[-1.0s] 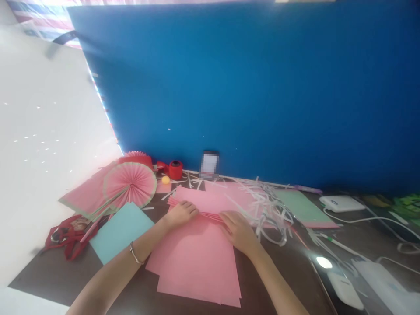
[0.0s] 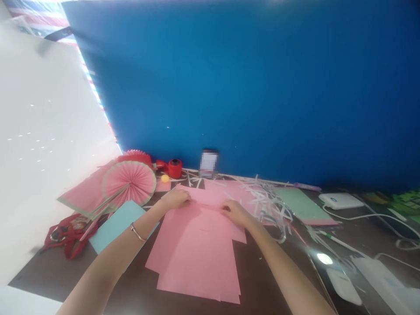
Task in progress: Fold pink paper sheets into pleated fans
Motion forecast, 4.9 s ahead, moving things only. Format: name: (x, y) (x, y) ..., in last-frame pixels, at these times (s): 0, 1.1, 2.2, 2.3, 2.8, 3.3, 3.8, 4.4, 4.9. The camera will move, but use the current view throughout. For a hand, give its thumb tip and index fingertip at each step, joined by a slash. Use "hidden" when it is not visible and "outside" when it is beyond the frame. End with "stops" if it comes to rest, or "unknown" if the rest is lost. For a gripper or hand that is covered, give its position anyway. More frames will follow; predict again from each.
pleated pink paper sheet: (209, 214) (207, 206) (207, 208) (207, 207) (204, 211) (204, 214) (202, 213) (202, 210) (205, 205)
right hand: (223, 211)/(221, 213) (229, 218)/(229, 223) (232, 212)/(233, 212) (222, 211)/(224, 205) (199, 204)/(200, 208) (189, 200)/(194, 206) (210, 205)/(216, 212) (235, 207)/(239, 216) (245, 216)/(237, 214)

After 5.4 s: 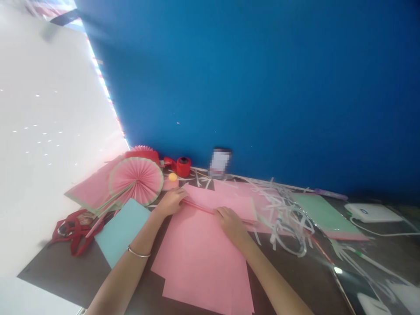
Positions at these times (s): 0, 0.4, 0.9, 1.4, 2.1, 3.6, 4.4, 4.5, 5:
left hand: (182, 201)/(190, 201) (192, 203)/(195, 204) (186, 200)/(185, 202) (182, 194)/(179, 195) (183, 194)/(178, 194) (177, 190)/(175, 193) (199, 211)/(208, 206) stops
right hand: (221, 215)/(214, 214) (220, 214)/(222, 219) (229, 221)/(236, 225) (236, 216)/(236, 222) (217, 217)/(205, 204) (220, 219)/(203, 206) (220, 222)/(213, 211) (225, 226)/(219, 213) (252, 238)/(245, 224)

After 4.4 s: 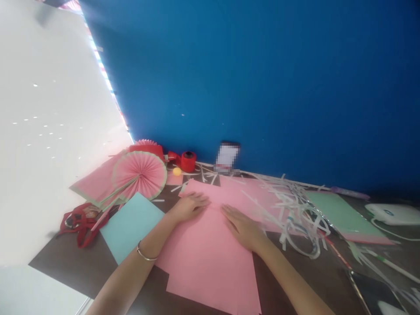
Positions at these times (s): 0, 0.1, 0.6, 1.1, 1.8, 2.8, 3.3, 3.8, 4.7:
pleated pink paper sheet: (218, 206) (219, 206) (221, 208) (224, 207) (221, 216) (216, 213) (217, 214) (217, 209) (218, 210)
left hand: (205, 207)/(214, 203) (205, 207)/(214, 203) (204, 205)/(213, 204) (202, 202)/(210, 203) (206, 206)/(206, 205) (185, 204)/(188, 208) (193, 206)/(190, 202) unknown
right hand: (227, 220)/(219, 208) (232, 223)/(225, 210) (261, 237)/(253, 222) (235, 217)/(233, 207) (232, 213)/(233, 217) (250, 227)/(242, 228) (241, 222)/(244, 225) (247, 222)/(246, 227) (223, 218)/(218, 219)

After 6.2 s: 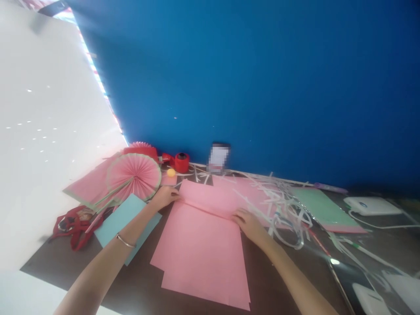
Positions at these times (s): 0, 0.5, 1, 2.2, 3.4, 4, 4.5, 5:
right hand: (233, 215)/(230, 220) (234, 215)/(229, 215) (233, 213)/(230, 217) (233, 215)/(232, 213) (230, 213)/(233, 219) (235, 213)/(232, 217) (245, 219)/(236, 218) (245, 222)/(239, 224)

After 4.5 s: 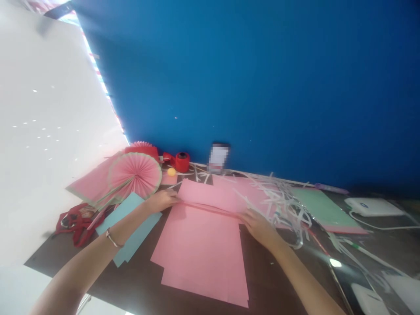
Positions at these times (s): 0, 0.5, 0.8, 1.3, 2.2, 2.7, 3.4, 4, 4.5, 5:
pleated pink paper sheet: (209, 208) (209, 211) (211, 210) (210, 214) (242, 194) (240, 194) (235, 209) (228, 210) (222, 214) (218, 214)
left hand: (176, 201)/(181, 202) (178, 205)/(173, 208) (183, 203)/(179, 200) (176, 200)/(179, 202) (194, 213)/(202, 205) (211, 220)/(205, 231) (204, 237)/(199, 247) (189, 234)/(184, 244) (181, 235)/(177, 243) (175, 231)/(169, 241)
right hand: (245, 218)/(236, 217) (245, 221)/(239, 223) (244, 219)/(244, 220) (257, 230)/(244, 224) (210, 202)/(212, 209) (212, 209)/(216, 216) (245, 195)/(251, 208) (253, 202)/(259, 186) (259, 200)/(268, 184) (274, 209)/(272, 195)

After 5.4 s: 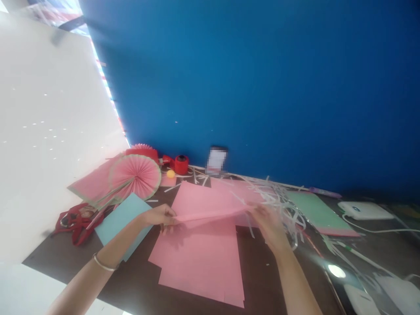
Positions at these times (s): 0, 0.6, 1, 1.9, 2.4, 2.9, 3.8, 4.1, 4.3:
pleated pink paper sheet: (211, 215) (211, 215) (211, 216) (221, 219) (218, 221) (217, 225) (198, 228) stops
left hand: (179, 223)/(177, 229) (180, 219)/(183, 222) (181, 220)/(183, 225) (194, 230)/(190, 241) (198, 235)/(196, 242) (192, 232)/(189, 241) (183, 230)/(175, 240) (182, 232)/(173, 241) (181, 231)/(170, 241)
right hand: (252, 209)/(252, 204) (248, 216)/(248, 216) (245, 215)/(247, 216) (225, 218)/(229, 208) (223, 218)/(227, 213) (238, 221)/(255, 205) (217, 227)/(216, 231) (216, 228)/(220, 230) (219, 230)/(219, 229)

